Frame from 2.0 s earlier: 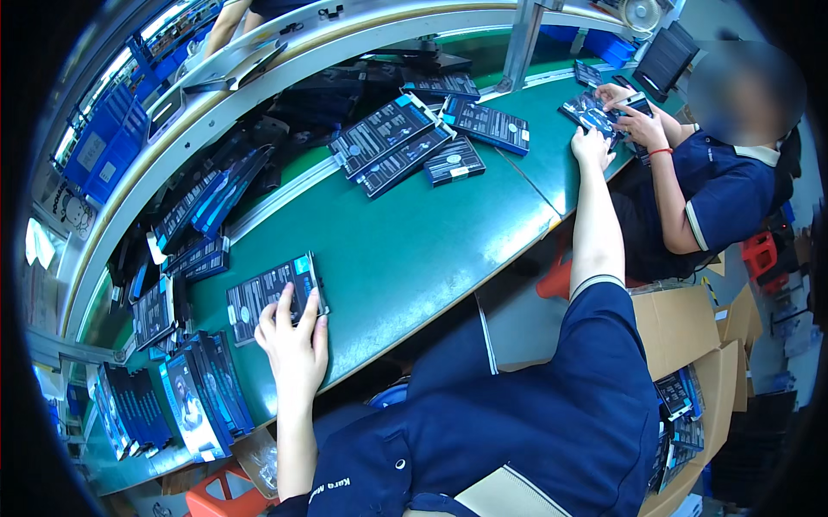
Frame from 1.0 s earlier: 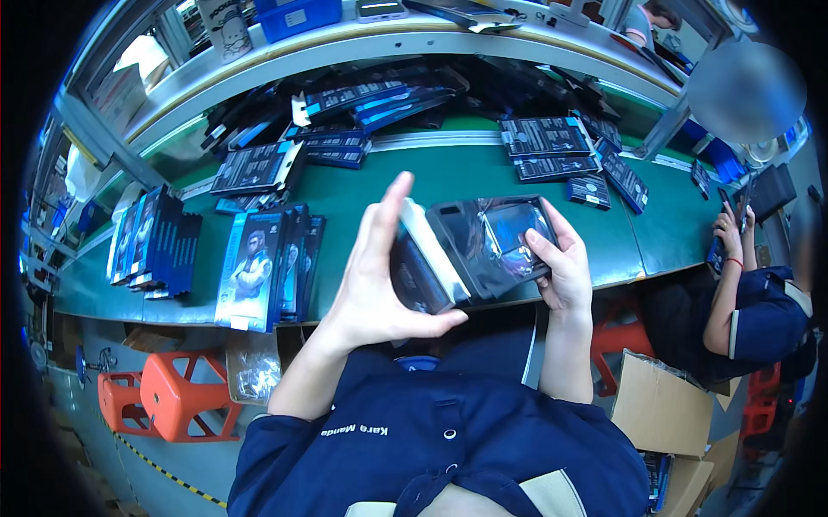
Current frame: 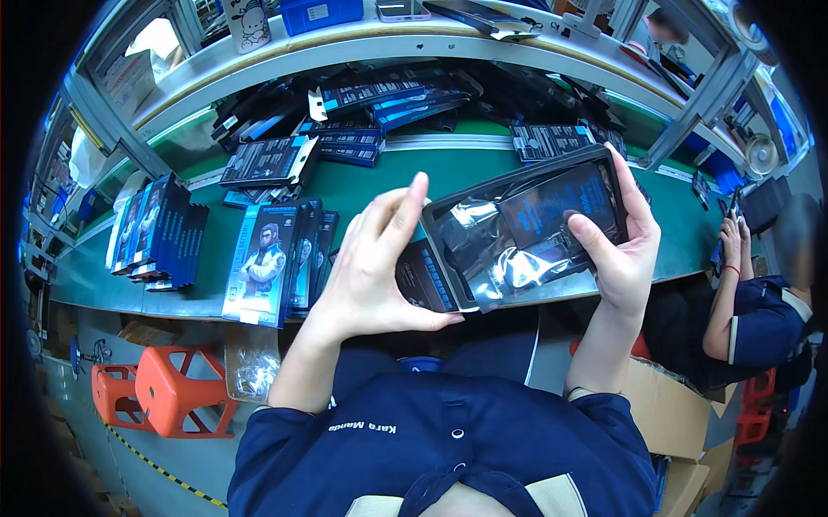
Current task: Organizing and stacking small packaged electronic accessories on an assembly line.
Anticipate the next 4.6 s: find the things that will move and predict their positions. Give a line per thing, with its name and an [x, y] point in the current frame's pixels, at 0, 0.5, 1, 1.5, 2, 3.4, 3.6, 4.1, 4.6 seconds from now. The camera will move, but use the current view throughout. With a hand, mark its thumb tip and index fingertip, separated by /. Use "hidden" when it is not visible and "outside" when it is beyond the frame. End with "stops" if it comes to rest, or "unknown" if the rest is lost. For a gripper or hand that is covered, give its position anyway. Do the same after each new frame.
dark blue retail box: [424, 274] [434, 229] [450, 233] [458, 262] [248, 259] [272, 245] [272, 244] [218, 286] [194, 214]
stack of blue retail boxes: [278, 261] [278, 261] [278, 261] [278, 261] [278, 261] [290, 263] [288, 259] [236, 299] [200, 236]
left hand: [452, 308]/[429, 172] [476, 262]/[396, 196] [430, 212]/[407, 195] [455, 333]/[449, 235] [270, 293]/[226, 265] [321, 301]/[243, 290] [323, 301]/[247, 289] [267, 325]/[202, 332] [232, 266]/[175, 273]
right hand: [572, 215]/[604, 148] [474, 234]/[462, 218] [474, 213]/[494, 200] [484, 216]/[496, 192] [410, 262]/[415, 240] stops

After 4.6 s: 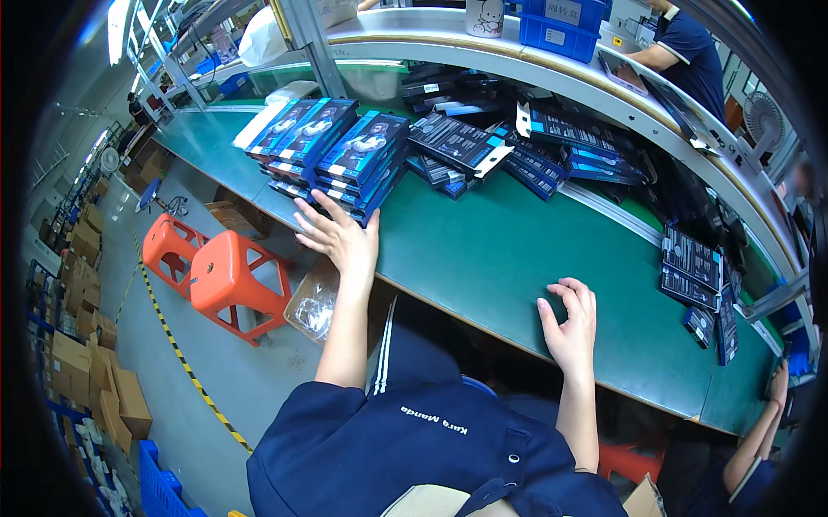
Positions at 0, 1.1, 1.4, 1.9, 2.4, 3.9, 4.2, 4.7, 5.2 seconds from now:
retail box with open white flap: [459, 143] [457, 155] [469, 154] [532, 230] [591, 230] [578, 290] stops
small pile of empty blue boxes: [440, 174] [438, 179] [453, 181] [480, 185] [551, 206] stops
closed blue retail box: hidden [730, 388] [730, 388] [726, 395] [700, 393] [347, 149] [367, 125] [356, 132] [356, 132]
left hand: [376, 213]/[321, 187] [459, 211]/[457, 170] [461, 192]/[454, 144] [515, 261]/[526, 212] [595, 333]/[604, 254] [294, 171]/[270, 184] [330, 134]/[287, 127] [435, 171]/[417, 141] [444, 166]/[428, 157]
right hand: [544, 304]/[554, 291] [544, 311]/[556, 297] [591, 307]/[602, 298] [718, 400]/[740, 388] [693, 395]/[720, 397] [501, 335]/[505, 325] stops

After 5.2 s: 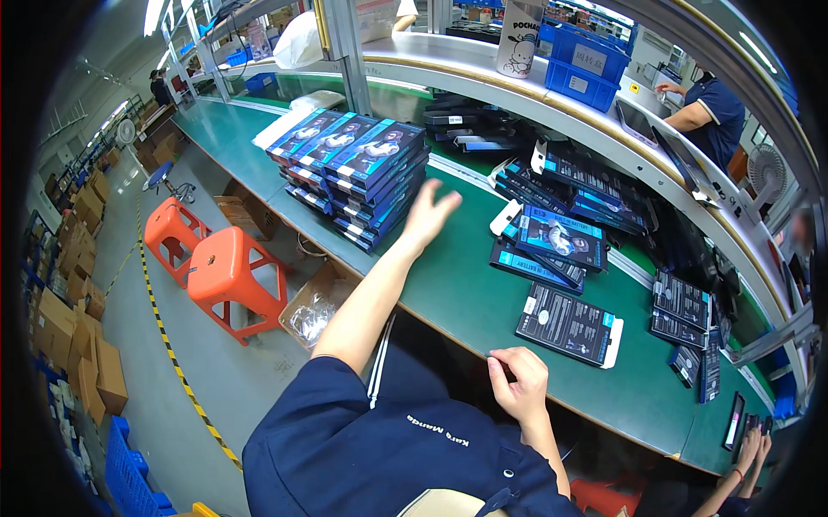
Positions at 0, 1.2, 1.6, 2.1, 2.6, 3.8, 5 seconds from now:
stack of blue retail boxes: [329, 160] [329, 160] [329, 160] [329, 160] [332, 158] [330, 170] [354, 162]
stack of blue retail boxes: [300, 138] [300, 138] [300, 138] [300, 138] [300, 138] [303, 139] [318, 143]
closed blue retail box: [376, 150] [376, 150] [384, 155] [379, 158] [372, 160] [357, 161] [357, 161]
left hand: [456, 194]/[441, 183] [345, 227]/[314, 218] [329, 201]/[306, 208] [332, 197]/[310, 200] [327, 178]/[295, 175] [273, 162]/[285, 159] [275, 165]/[299, 162]
right hand: [492, 360]/[497, 356] [485, 293]/[481, 290] [455, 156]/[443, 154] [452, 133]/[426, 145] [416, 120]/[387, 133] [422, 150]/[393, 162] [437, 109]/[415, 115]

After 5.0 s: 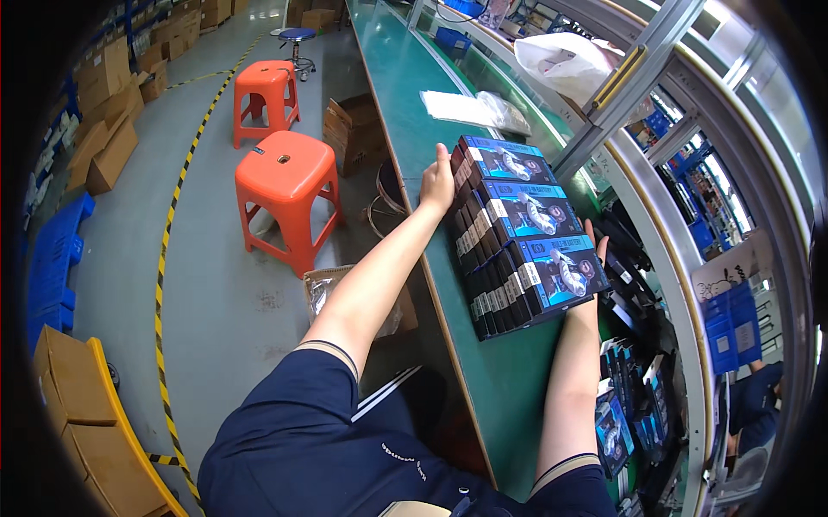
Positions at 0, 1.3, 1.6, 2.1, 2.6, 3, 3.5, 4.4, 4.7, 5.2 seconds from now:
stack of blue retail boxes: [533, 287] [543, 287] [544, 284] [542, 287] [545, 290] [540, 268] [540, 263] hidden hidden hidden
stack of blue retail boxes: [515, 222] [525, 217] [525, 217] [525, 217] [521, 223] [510, 209] [509, 201] hidden hidden hidden
stack of blue retail boxes: [497, 168] [495, 169] [495, 169] [495, 169] [500, 171] [489, 163] [490, 151] hidden hidden hidden
closed blue retail box: [561, 271] [564, 272] [565, 269] [564, 272] [571, 273] [560, 255] [566, 253] hidden hidden hidden
left hand: [436, 145]/[453, 158] [498, 242]/[468, 213] [494, 242]/[462, 213] [489, 243]/[458, 221] [493, 333]/[464, 270] [493, 302]/[470, 248] [485, 282]/[459, 231] outside stops
right hand: [608, 235]/[583, 218] [579, 252]/[565, 240] [581, 255]/[565, 245] [605, 275]/[583, 256] [525, 319]/[533, 310] [516, 285]/[526, 279] [515, 286]/[521, 271] outside outside outside

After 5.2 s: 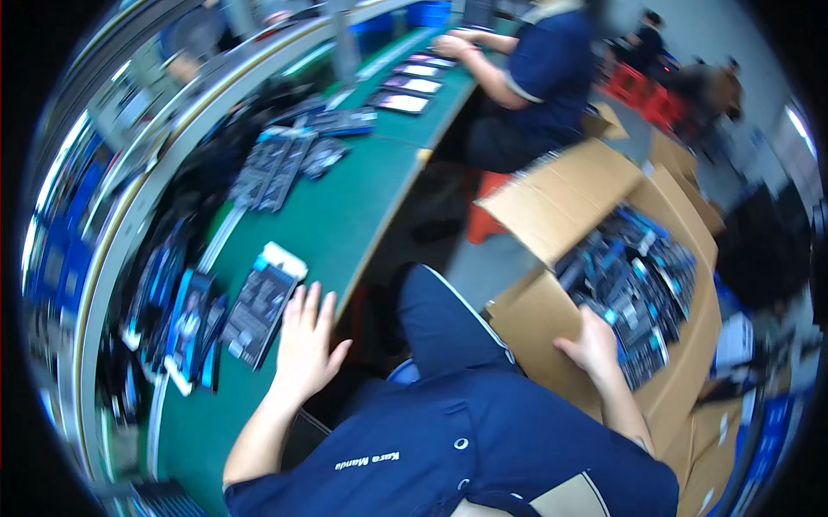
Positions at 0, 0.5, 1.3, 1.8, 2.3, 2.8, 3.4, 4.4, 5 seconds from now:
bunch of empty retail boxes: hidden hidden [610, 308] [596, 325] [686, 311] [626, 332] [617, 314] [681, 247] [598, 297]
left hand: [342, 344]/[328, 295] [340, 350]/[328, 297] [354, 359]/[346, 320] [335, 363]/[333, 324] stops
right hand: [560, 340]/[579, 312] [592, 314]/[597, 298] [614, 305]/[621, 279] [580, 325]/[585, 290] [682, 331]/[688, 297] [638, 358]/[630, 315] [626, 331]/[611, 289] [689, 248]/[687, 234] [598, 306]/[608, 284]

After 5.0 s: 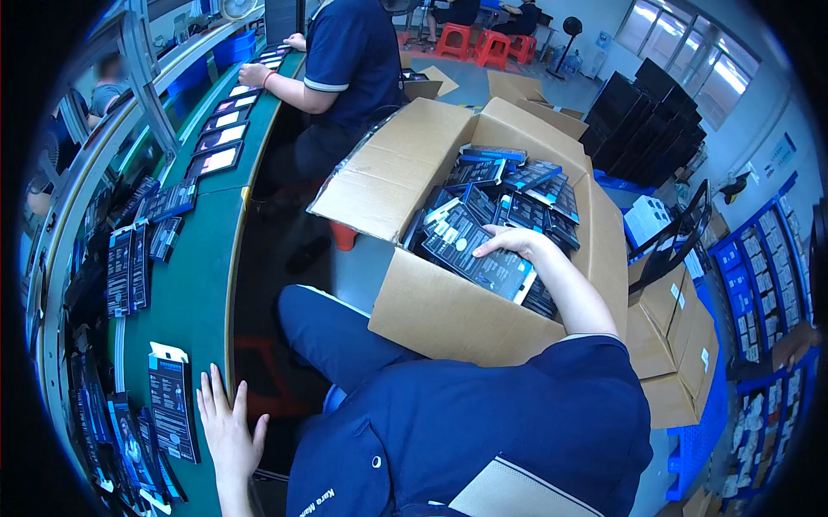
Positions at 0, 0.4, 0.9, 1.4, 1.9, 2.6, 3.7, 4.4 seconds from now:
bunch of empty retail boxes: [476, 248] [489, 170] [297, 327] [281, 327] [281, 324] [290, 329] [300, 333] [269, 335]
bunch of empty retail boxes: hidden hidden hidden [457, 201] [470, 246] [462, 253] [494, 264] [408, 310]
left hand: [258, 422]/[238, 384] [282, 406]/[260, 367] [289, 328]/[284, 306] [266, 317]/[274, 309] [265, 315]/[273, 308] [274, 319]/[283, 309] [285, 321]/[292, 315] [228, 342]/[258, 309]
right hand: [477, 257]/[483, 232] [516, 162]/[484, 163] [418, 185]/[416, 183] [458, 218]/[479, 179] [486, 264]/[481, 253] [466, 263]/[458, 262] [494, 282]/[488, 257] [449, 314]/[417, 274]

